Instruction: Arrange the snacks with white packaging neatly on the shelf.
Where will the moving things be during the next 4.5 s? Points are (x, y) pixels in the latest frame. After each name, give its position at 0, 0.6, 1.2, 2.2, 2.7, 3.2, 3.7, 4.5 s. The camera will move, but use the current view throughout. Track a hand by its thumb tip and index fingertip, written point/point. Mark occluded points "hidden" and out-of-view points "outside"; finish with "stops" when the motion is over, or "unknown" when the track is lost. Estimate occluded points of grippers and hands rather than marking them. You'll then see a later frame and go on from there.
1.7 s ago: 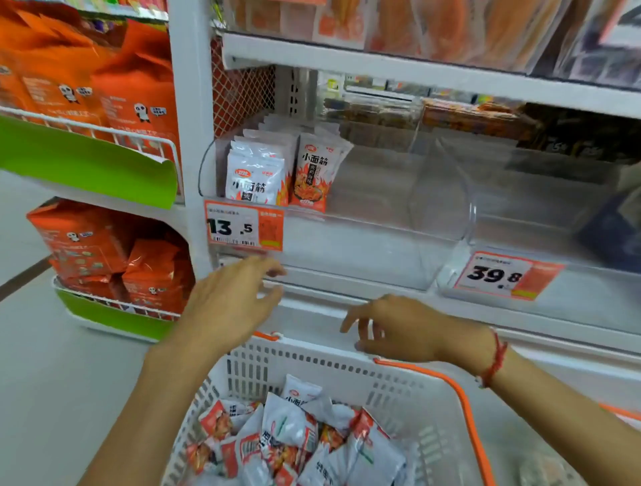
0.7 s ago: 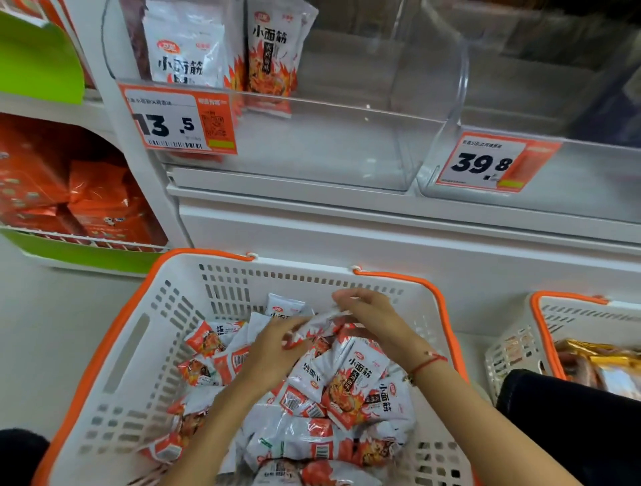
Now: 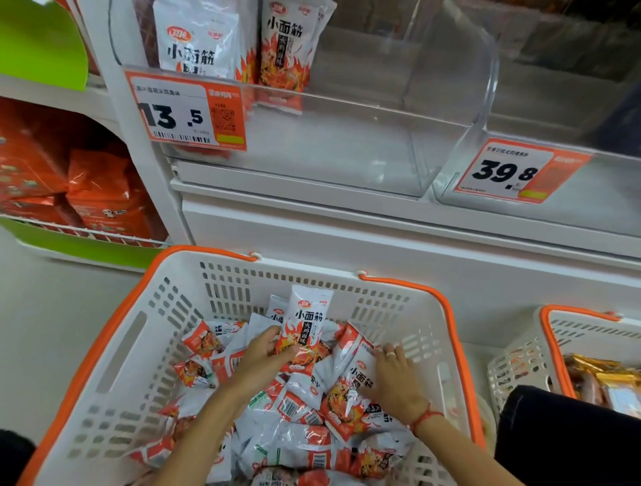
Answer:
white and orange snack packet: (303, 326) (319, 268) outside hidden hidden hidden hidden hidden
white and orange snack packet: (353, 391) (336, 293) (307, 86) (273, 55) (275, 54) (275, 62) stops
left hand: (301, 346)/(298, 330) (322, 285)/(334, 293) (316, 110)/(304, 77) (218, 63)/outside (218, 64)/outside (218, 61)/outside (267, 216)/(274, 191) (296, 358)/(292, 325)
right hand: (357, 384)/(374, 351) (343, 273)/(345, 254) (311, 135)/(314, 90) (276, 69)/(293, 32) (262, 52)/(301, 19) (287, 49)/outside (349, 267)/(330, 241) (325, 335)/(318, 336)

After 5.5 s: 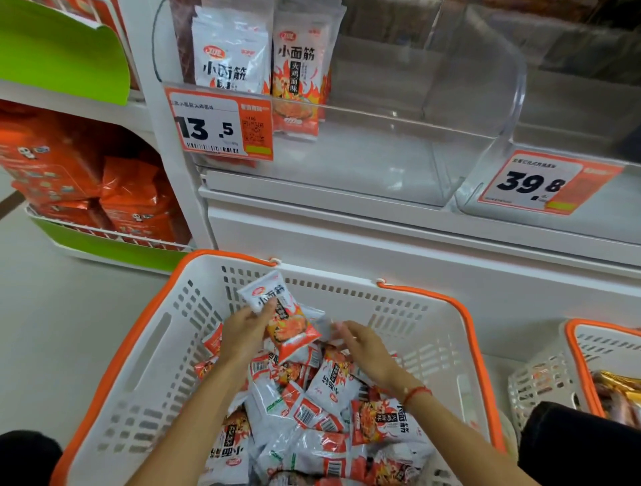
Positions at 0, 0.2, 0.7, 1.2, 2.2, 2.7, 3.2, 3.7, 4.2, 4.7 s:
white and orange snack packet: (280, 314) (264, 310) (290, 317) (305, 280) hidden hidden hidden hidden hidden hidden
white and orange snack packet: (334, 379) (330, 390) (338, 317) (333, 293) (303, 59) (298, 103) (296, 93) (293, 98) stops
white and orange snack packet: hidden hidden hidden hidden hidden hidden hidden (370, 366) (368, 368) (335, 314)
left hand: (277, 301)/(279, 318) (261, 303)/(264, 310) (288, 302)/(286, 302) (325, 270)/(328, 263) (266, 107)/(152, 7) (268, 117)/(145, 31) (263, 115)/(143, 26) (269, 198)/(270, 173) (274, 422)/(279, 369) (313, 307)/(324, 330)
right hand: (334, 328)/(325, 330) (339, 378)/(317, 361) (342, 306)/(344, 314) (335, 283)/(343, 276) (304, 70)/(310, 67) (304, 81)/(315, 34) (291, 81)/(293, 29) (335, 240)/(326, 222) (383, 411)/(375, 385) (352, 318)/(339, 320)

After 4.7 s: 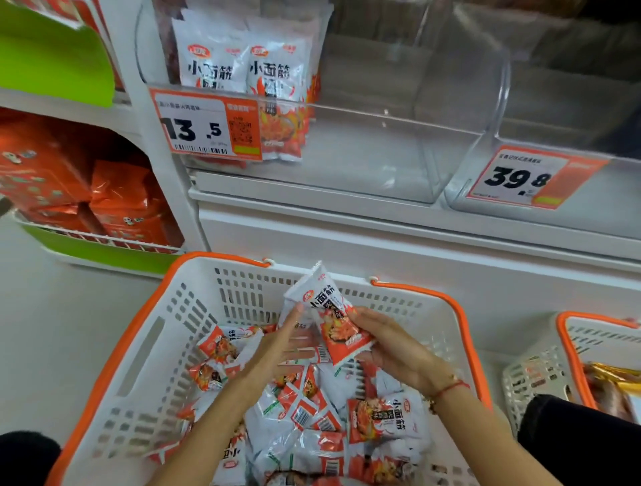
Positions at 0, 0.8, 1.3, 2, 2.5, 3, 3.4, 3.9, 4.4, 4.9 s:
white and orange snack packet: (329, 313) (234, 318) (254, 334) (306, 270) outside (261, 99) (277, 111) (274, 108) (279, 114) (278, 113)
white and orange snack packet: (306, 348) (293, 349) (324, 338) (325, 270) outside (265, 30) hidden hidden hidden hidden
left hand: (307, 306)/(318, 329) (232, 304)/(231, 309) (253, 316)/(251, 315) (308, 241)/(304, 233) outside (266, 77)/(229, 23) (213, 85)/(206, 53) (213, 115)/(184, 72) (213, 113)/(135, 57) (274, 303)/(284, 288)
right hand: (345, 317)/(333, 319) (310, 348)/(311, 331) (328, 322)/(316, 322) (303, 285)/(328, 233) (284, 13)/outside (276, 73)/(280, 2) (271, 53)/(276, 53) (259, 70)/(266, 46) (266, 76)/(269, 7) (375, 326)/(366, 318)

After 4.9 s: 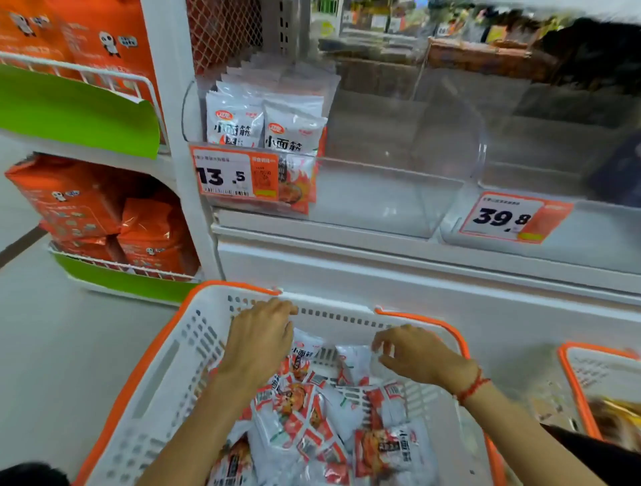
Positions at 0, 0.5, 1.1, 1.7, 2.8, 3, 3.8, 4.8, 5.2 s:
white and orange snack packet: (393, 449) (374, 449) (325, 343) (227, 327) (325, 323) (355, 379) outside hidden hidden
white and orange snack packet: hidden (283, 393) (283, 393) (270, 385) (344, 330) (347, 308) (391, 90) (348, 112) (345, 111)
left hand: (283, 328)/(293, 315) (272, 438)/(283, 400) (311, 363)/(305, 362) (235, 340)/(234, 335) (354, 314)/(351, 308) (353, 320)/(359, 303) (312, 107)/(319, 76) (298, 126)/(298, 105) (298, 125)/(300, 103)
right hand: (379, 352)/(370, 345) (372, 453)/(374, 420) (334, 353)/(344, 327) (281, 396)/(294, 375) (344, 319)/(346, 325) (350, 298)/(355, 299) (372, 100)/(386, 75) (354, 98)/(373, 87) (351, 108)/(384, 80)

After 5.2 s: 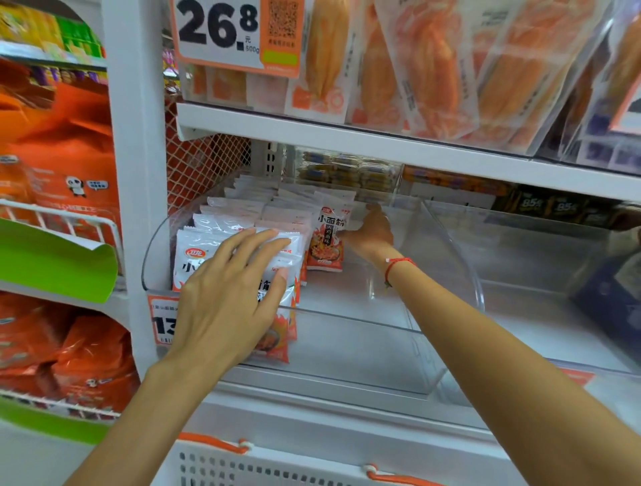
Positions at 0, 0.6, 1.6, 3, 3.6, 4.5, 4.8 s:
white and orange snack packet: hidden hidden outside outside outside (397, 223) hidden
white and orange snack packet: hidden hidden hidden outside outside (390, 314) (358, 241)
left hand: (278, 270)/(281, 242) (299, 439)/(299, 408) outside outside outside (273, 293)/(273, 250) (280, 276)/(269, 246)
right hand: (334, 231)/(366, 206) outside outside outside outside (388, 329)/(393, 286) (358, 245)/(360, 246)

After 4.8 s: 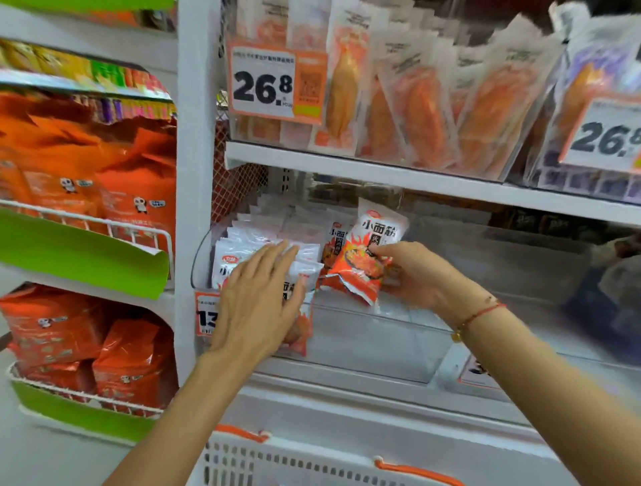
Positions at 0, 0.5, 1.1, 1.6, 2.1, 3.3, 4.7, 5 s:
white and orange snack packet: (366, 251) (341, 255) (337, 259) stops
white and orange snack packet: hidden hidden hidden hidden hidden hidden (320, 482) outside
left hand: (301, 278)/(291, 254) (301, 278)/(290, 252) (302, 279)/(290, 250) (303, 278)/(290, 251) (309, 323)/(308, 300) outside outside (227, 476)/outside
right hand: (365, 254)/(367, 254) (339, 257)/(355, 240) (336, 246)/(341, 217) (337, 251)/(341, 218) (369, 365)/(351, 349) outside outside outside

